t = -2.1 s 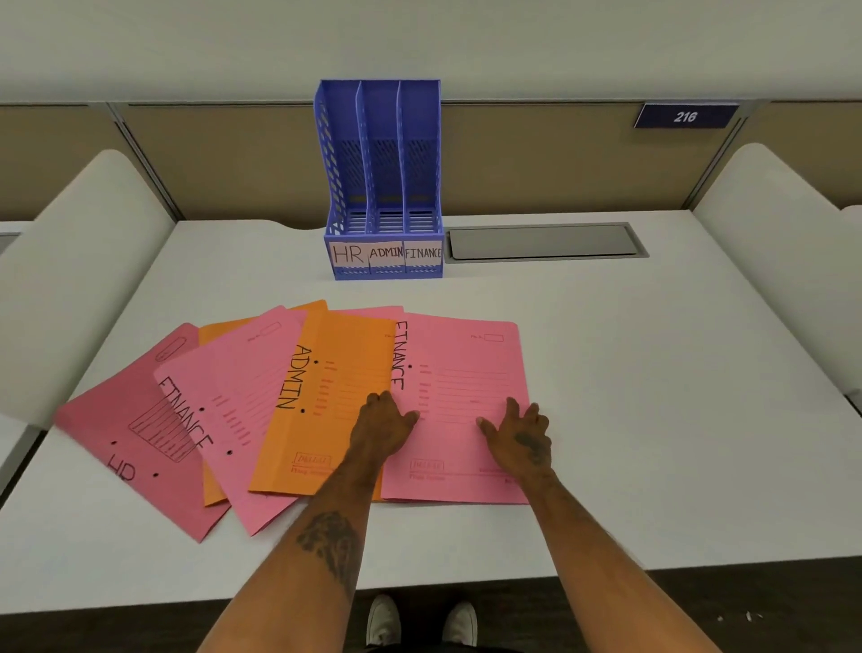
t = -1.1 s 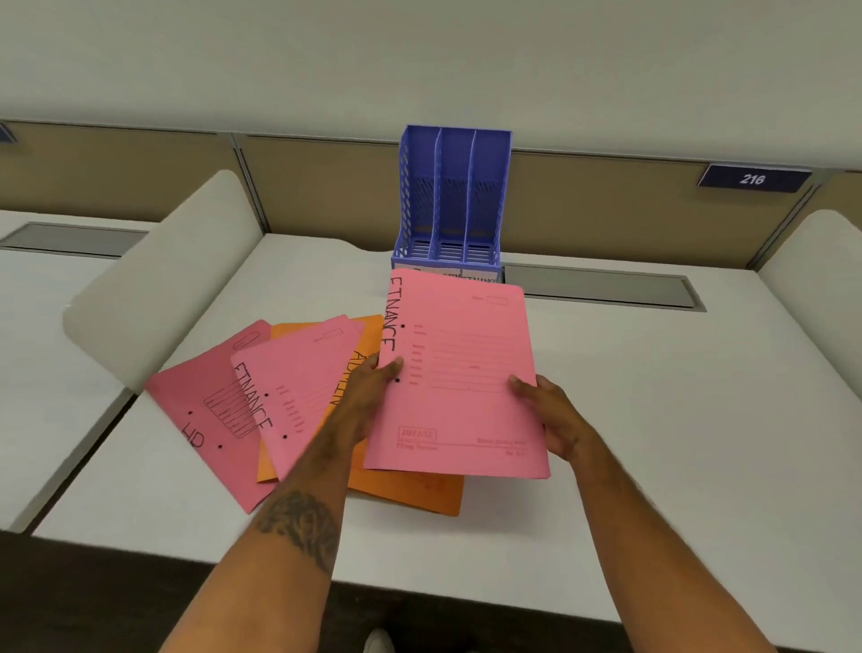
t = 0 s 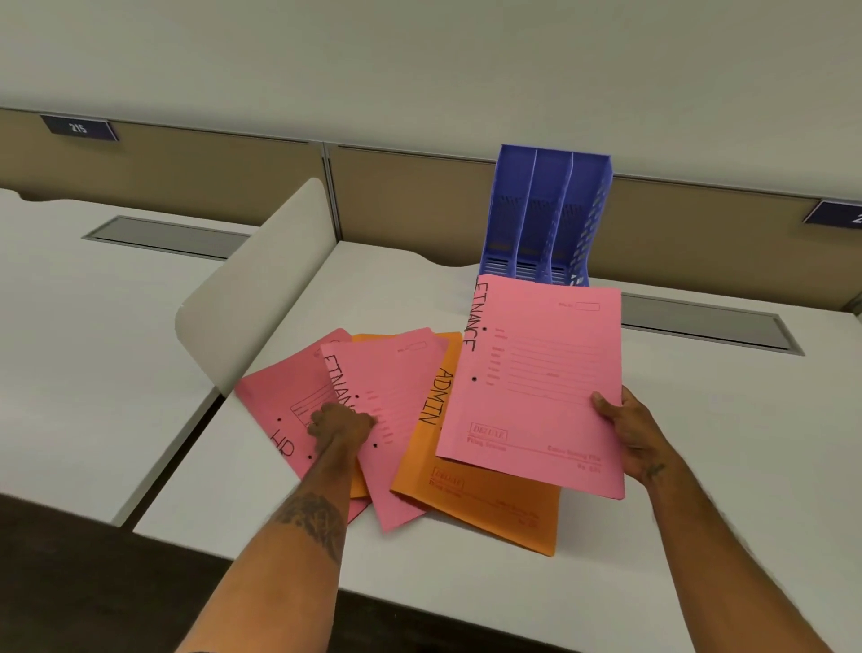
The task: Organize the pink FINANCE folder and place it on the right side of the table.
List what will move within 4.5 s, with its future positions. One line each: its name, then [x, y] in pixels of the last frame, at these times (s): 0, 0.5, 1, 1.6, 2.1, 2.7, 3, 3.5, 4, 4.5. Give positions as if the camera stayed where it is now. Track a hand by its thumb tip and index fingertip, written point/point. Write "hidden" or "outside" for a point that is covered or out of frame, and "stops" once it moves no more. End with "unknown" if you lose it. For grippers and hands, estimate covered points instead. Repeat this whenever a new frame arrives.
pink FINANCE folder: [539, 381] [535, 374] [547, 368] [597, 354] [615, 446] hidden hidden hidden hidden hidden
pink FINANCE folder: [393, 411] [358, 338] [412, 329] [489, 366] [521, 373] [637, 410] [747, 446] outside outside [854, 505]
left hand: [375, 421]/[332, 415] [318, 291]/[291, 276] [353, 286]/[362, 296] [427, 318]/[432, 330] [461, 312]/[471, 317] [575, 347]/[579, 333] [682, 384]/[682, 384] [796, 470]/[783, 449] [825, 486]/[805, 473] [799, 462]/[753, 421]
right hand: [591, 394]/[586, 383] [588, 385]/[586, 373] [577, 374]/[575, 363] [587, 364]/[572, 360] [586, 382]/[579, 380] [732, 410]/[697, 430] [845, 448]/[821, 447] outside outside outside

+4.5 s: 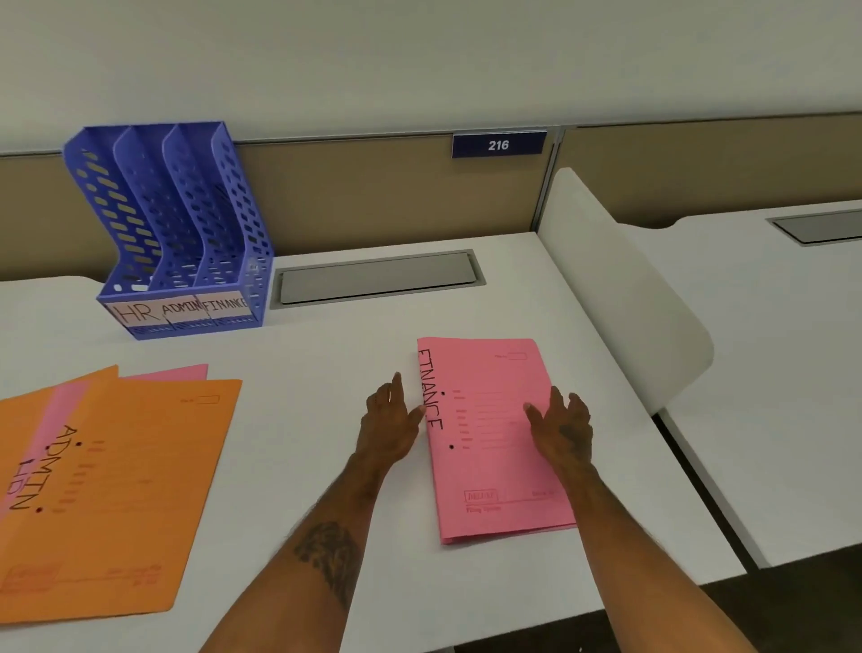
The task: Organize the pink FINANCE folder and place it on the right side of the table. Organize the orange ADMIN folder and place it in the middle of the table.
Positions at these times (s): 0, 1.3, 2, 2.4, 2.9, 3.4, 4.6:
orange ADMIN folder: [119, 491] [119, 491] [119, 491] [127, 484] [109, 469] [50, 443] [68, 425]
orange ADMIN folder: [19, 428] [19, 428] [19, 428] [19, 428] [19, 428] [19, 428] outside
left hand: [421, 405]/[393, 375] [37, 492]/[2, 441] [74, 513]/[40, 475] [71, 487]/[47, 479] [16, 462]/[32, 446] outside outside
right hand: [529, 405]/[558, 392] [88, 480]/[150, 419] [122, 525]/[176, 467] [121, 514]/[176, 461] [147, 462]/[210, 428] [116, 417]/[145, 400] [88, 414]/[123, 394]

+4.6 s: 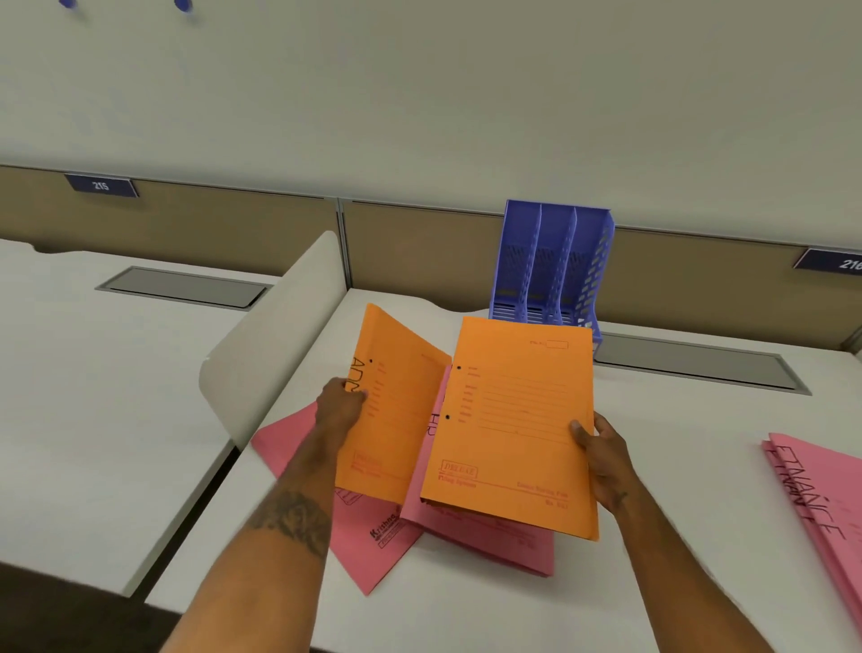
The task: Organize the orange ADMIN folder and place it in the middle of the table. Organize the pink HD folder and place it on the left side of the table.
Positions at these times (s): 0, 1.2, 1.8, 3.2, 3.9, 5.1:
orange ADMIN folder: [519, 421] [623, 413] hidden hidden hidden hidden
orange ADMIN folder: [392, 408] [530, 408] [631, 438] [695, 509] [684, 499] [684, 499]
left hand: [365, 393]/[365, 392] [472, 384]/[475, 366] [560, 403]/[569, 401] [644, 489]/[624, 482] [616, 474]/[581, 432] [453, 462]/[432, 411]
right hand: [572, 420]/[576, 410] [628, 414]/[608, 405] [713, 436]/[699, 433] [752, 507]/[754, 497] [725, 482]/[747, 454] [516, 472]/[547, 437]

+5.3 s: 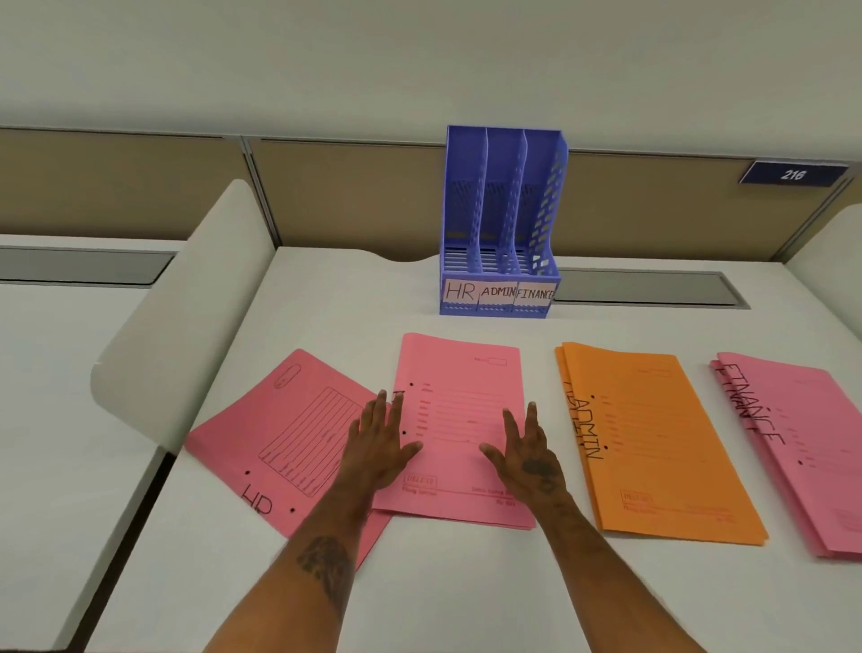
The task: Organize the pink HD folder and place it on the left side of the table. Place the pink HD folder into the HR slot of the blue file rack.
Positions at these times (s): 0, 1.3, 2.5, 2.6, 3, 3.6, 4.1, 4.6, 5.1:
light pink HR folder: [458, 425] [382, 395] [337, 436] [354, 435] [435, 427] [487, 434] [483, 433] [486, 433] [492, 394]
dark pink HR folder: [294, 442] [294, 442] [383, 536] [394, 535] [455, 530] [482, 540] [474, 536] [475, 422] [475, 422]
left hand: [422, 441]/[393, 393] [326, 400]/[316, 395] [270, 453]/[268, 433] [284, 442]/[290, 421] [371, 414]/[385, 389] [428, 414]/[432, 393] [438, 409]/[398, 390] [447, 434]/[422, 421] [456, 398]/[447, 385]
right hand: [480, 446]/[509, 410] [437, 379]/[443, 368] [389, 408]/[401, 401] [405, 411]/[417, 404] [491, 430]/[502, 423] [542, 443]/[545, 428] [532, 436]/[554, 416] [516, 449]/[542, 431] [501, 391]/[522, 376]

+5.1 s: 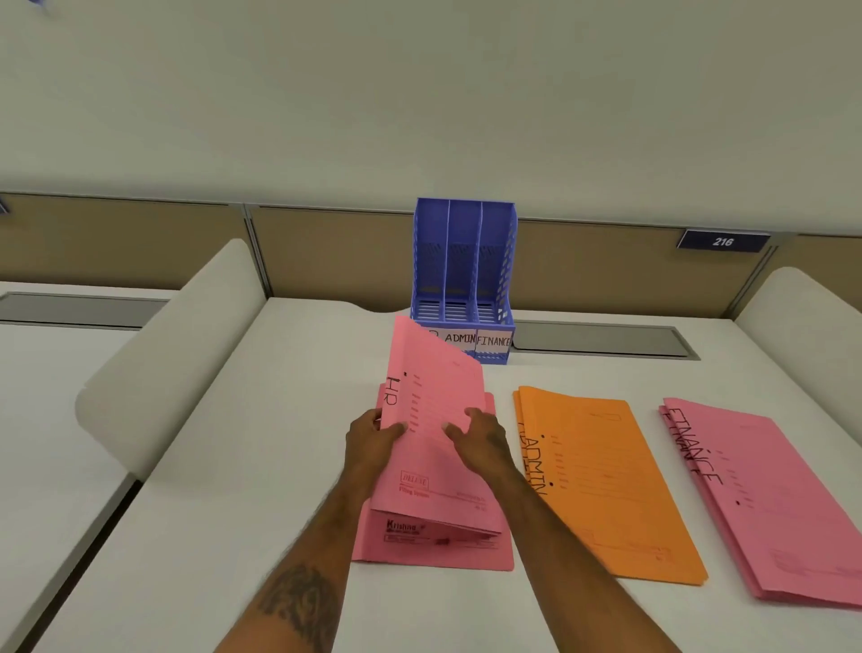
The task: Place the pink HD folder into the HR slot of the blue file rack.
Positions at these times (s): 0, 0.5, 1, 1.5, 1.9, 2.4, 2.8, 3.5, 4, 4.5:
light pink HR folder: [436, 424] [441, 329] [439, 232] [433, 198] [435, 212] [423, 238] [419, 253] [437, 256] stops
left hand: [402, 426]/[396, 415] [423, 339]/[408, 337] [430, 294]/[412, 291] [447, 292]/[423, 266] [436, 338]/[418, 296] [427, 350]/[412, 311] [427, 351]/[414, 311] [415, 351]/[395, 306] [412, 386]/[395, 339] [421, 443]/[399, 392]
right hand: [444, 421]/[468, 410] [407, 255]/[444, 273] [431, 190]/[439, 193] [425, 165]/[439, 152] [429, 188]/[444, 163] [415, 228]/[429, 208] [412, 250]/[429, 231] [409, 285]/[441, 261] [432, 363]/[464, 335] [456, 431]/[487, 400]

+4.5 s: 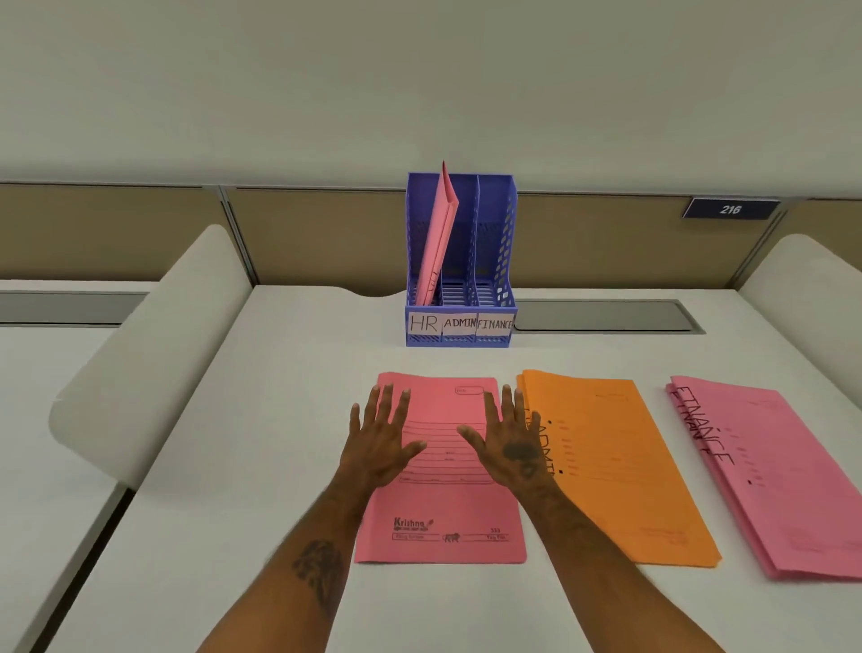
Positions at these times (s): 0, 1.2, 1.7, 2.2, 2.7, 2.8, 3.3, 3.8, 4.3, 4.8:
light pink HR folder: [436, 240] [436, 240] [436, 240] [436, 240] [436, 240] [436, 240] [436, 229] [414, 238] stops
dark pink HR folder: [440, 466] [437, 472] [445, 442] [467, 370] [477, 323] [479, 317] [486, 275] [457, 235] [442, 229] [428, 231]
left hand: [426, 440]/[400, 388] [400, 458]/[389, 451] [414, 425]/[409, 409] [462, 373]/[452, 359] [478, 334]/[457, 305] [483, 319]/[468, 291] [468, 233]/[470, 188] [421, 229]/[419, 185] [424, 239]/[421, 188] [421, 234]/[410, 194]
right hand: [463, 427]/[493, 391] [482, 445]/[509, 442] [464, 419]/[492, 412] [444, 292]/[492, 249] [476, 269]/[483, 248] [485, 259]/[498, 229] [477, 162]/[514, 101] [447, 123]/[484, 64] [429, 167]/[445, 139] [413, 180]/[442, 146]

